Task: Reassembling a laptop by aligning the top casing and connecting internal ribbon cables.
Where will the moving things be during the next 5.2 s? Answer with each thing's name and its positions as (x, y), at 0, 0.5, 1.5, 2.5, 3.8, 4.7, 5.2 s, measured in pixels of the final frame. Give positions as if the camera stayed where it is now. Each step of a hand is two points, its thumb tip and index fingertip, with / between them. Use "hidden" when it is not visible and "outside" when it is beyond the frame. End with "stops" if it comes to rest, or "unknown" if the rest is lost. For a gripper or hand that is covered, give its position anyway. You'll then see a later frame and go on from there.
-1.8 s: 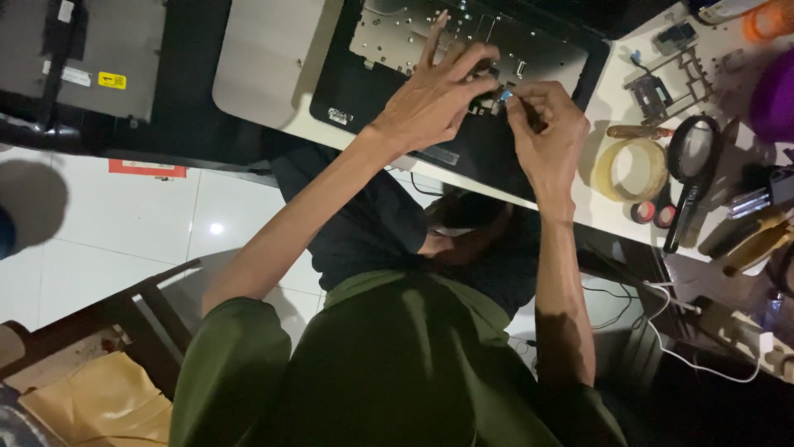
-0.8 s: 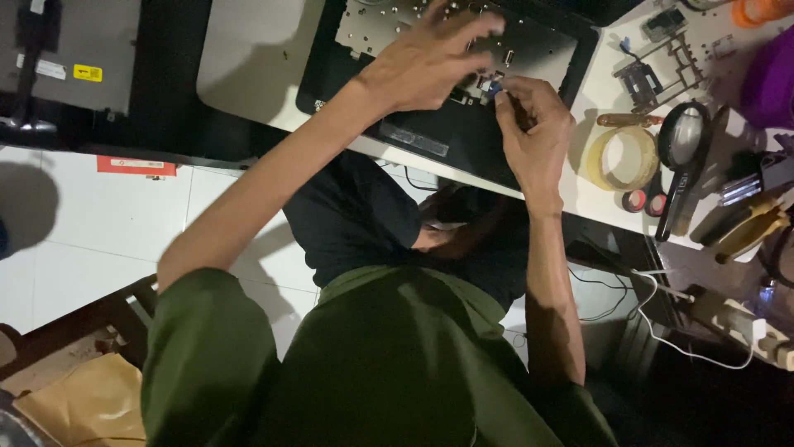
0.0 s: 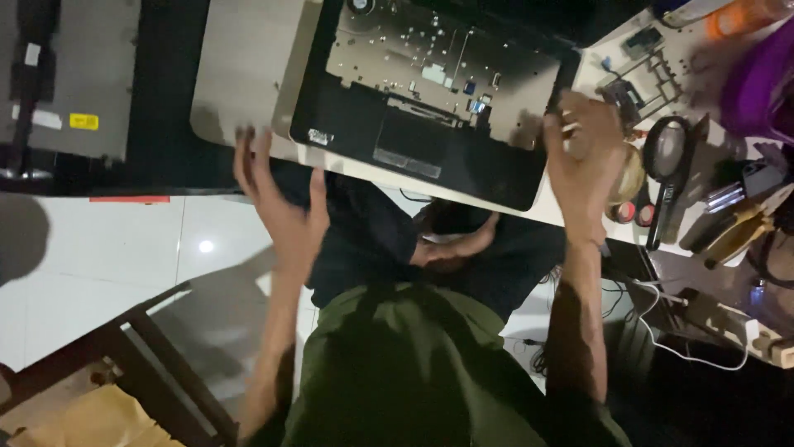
open black laptop without keyboard: (444, 60) (442, 53) (468, 42) (453, 44) stops
small ribbon cable with blue tab: (478, 108) (478, 108) (478, 108) (451, 86) (449, 80) (445, 83) (448, 86)
left hand: (324, 167)/(276, 132) (380, 203)/(329, 165) (363, 68)/(312, 18) (421, 76)/(420, 70) (424, 83)/(424, 70) (437, 110)/(426, 102) (436, 102)/(430, 100)
right hand: (553, 112)/(558, 103) (608, 71)/(609, 40) (590, 110)/(598, 107) (455, 98)/(453, 79) (451, 98)/(447, 85) stops

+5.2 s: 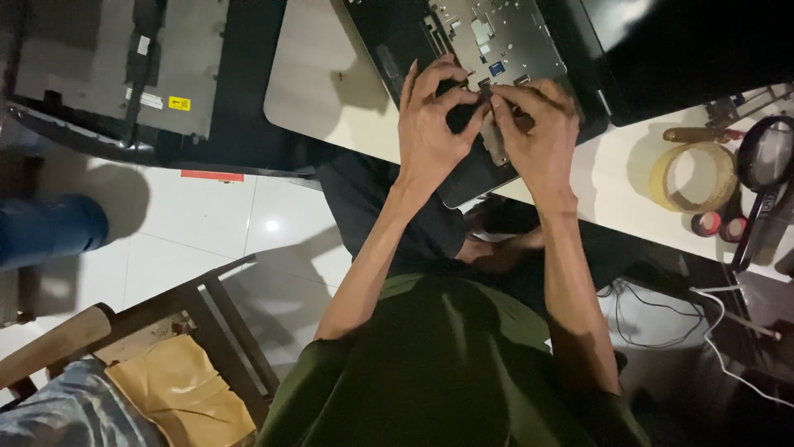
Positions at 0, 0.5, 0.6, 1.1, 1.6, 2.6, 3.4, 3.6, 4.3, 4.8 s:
open black laptop without keyboard: (506, 45) (506, 45) (506, 45) (506, 45) (506, 45) (509, 41) (492, 36) (481, 47) (478, 54) (472, 66)
small ribbon cable with blue tab: (485, 91) (486, 91) (488, 90) (487, 90) (487, 90) (545, 68) stops
left hand: (484, 103)/(479, 101) (486, 103)/(472, 99) (486, 103)/(471, 101) (485, 102)/(477, 96) (485, 102)/(476, 98) outside (403, 185)/(356, 143) (439, 233)/(389, 187) (402, 182)/(407, 194) (410, 196)/(402, 218)
right hand: (500, 97)/(495, 89) (502, 99)/(498, 93) (501, 100)/(498, 93) (502, 101)/(499, 94) (501, 100)/(499, 91) (527, 183)/(568, 153) (573, 84)/(633, 36) (590, 47)/(621, 21) (608, 32)/outside (595, 36)/outside

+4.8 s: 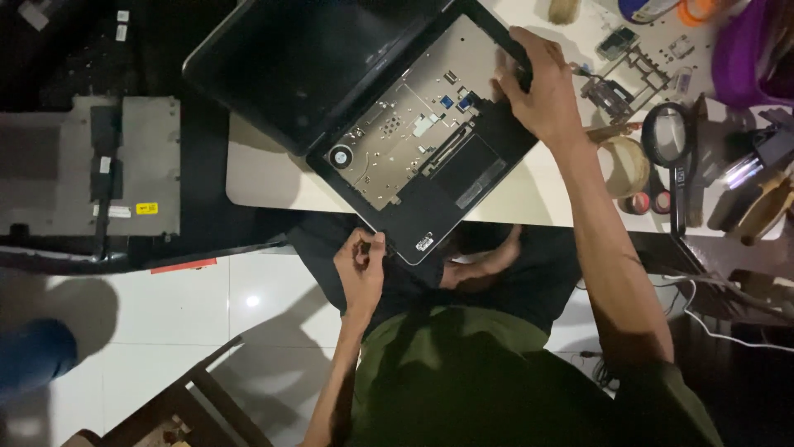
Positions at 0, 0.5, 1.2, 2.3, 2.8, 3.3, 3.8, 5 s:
left hand: (379, 235)/(377, 258) (426, 143)/(426, 139) (447, 96)/(449, 103) (444, 103)/(444, 105) (440, 102)/(445, 103) (441, 106)/(441, 104) (445, 106)/(451, 106) (438, 102)/(449, 100)
right hand: (499, 69)/(512, 35) (472, 96)/(472, 94) (471, 97)/(471, 100) (470, 98)/(470, 100) (471, 100)/(469, 102) (464, 101)/(469, 95) (469, 99)/(467, 99) (472, 97)/(474, 99)

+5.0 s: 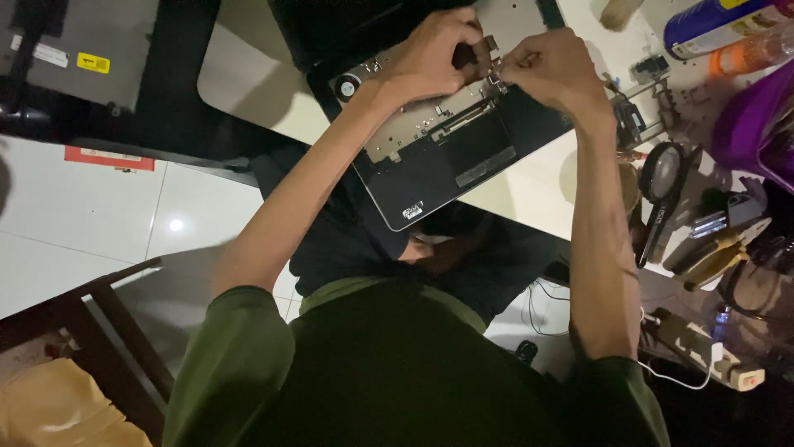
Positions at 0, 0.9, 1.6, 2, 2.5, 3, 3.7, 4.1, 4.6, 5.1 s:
left hand: (468, 66)/(481, 67) (477, 70)/(470, 73) (472, 67)/(479, 69) (483, 66)/(484, 65) (477, 65)/(486, 65) (474, 72)/(480, 69) (467, 75)/(463, 72) (474, 72)/(482, 68) (466, 61)/(484, 50) (468, 75)/(483, 71)

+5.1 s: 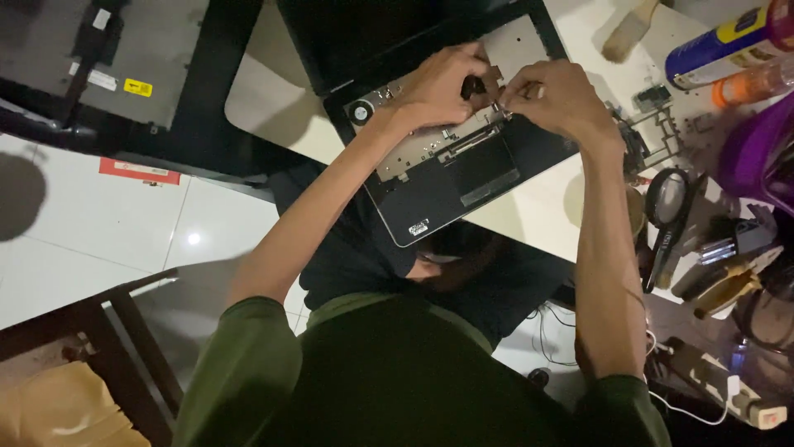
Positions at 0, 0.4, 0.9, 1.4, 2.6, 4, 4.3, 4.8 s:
small ribbon cable with blue tab: (499, 104) (499, 103) (498, 103) (500, 100) (501, 101) (499, 132) stops
left hand: (473, 104)/(487, 100) (468, 93)/(485, 92) (467, 95)/(488, 93) (476, 97)/(478, 99) (483, 101)/(487, 102) (481, 107)/(480, 101) (378, 144)/(375, 132) (361, 138)/(335, 114)
right hand: (507, 101)/(504, 102) (506, 101)/(506, 101) (506, 100)/(507, 100) (505, 99)/(508, 99) (512, 99)/(508, 98) (562, 91)/(580, 70) (556, 103)/(579, 80) (561, 128)/(577, 116)

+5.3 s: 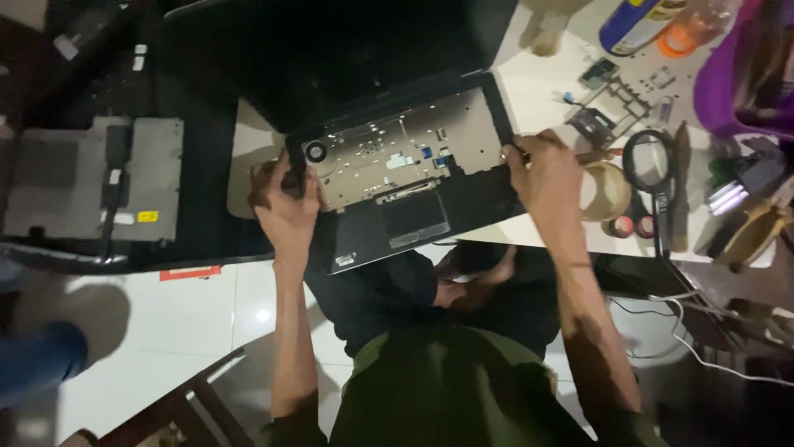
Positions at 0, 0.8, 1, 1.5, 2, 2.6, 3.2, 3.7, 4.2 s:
left hand: (311, 168)/(289, 149) (307, 173)/(294, 163) (304, 163)/(291, 149) (306, 175)/(294, 172) (306, 175)/(299, 182) (302, 246)/(299, 237) (306, 237)/(290, 227) unknown
right hand: (508, 150)/(513, 142) (500, 120)/(504, 116) (497, 132)/(503, 135) (505, 143)/(509, 157) (504, 145)/(499, 144) (500, 146)/(496, 130) (506, 140)/(509, 124) (511, 144)/(514, 126) (512, 142)/(511, 129)

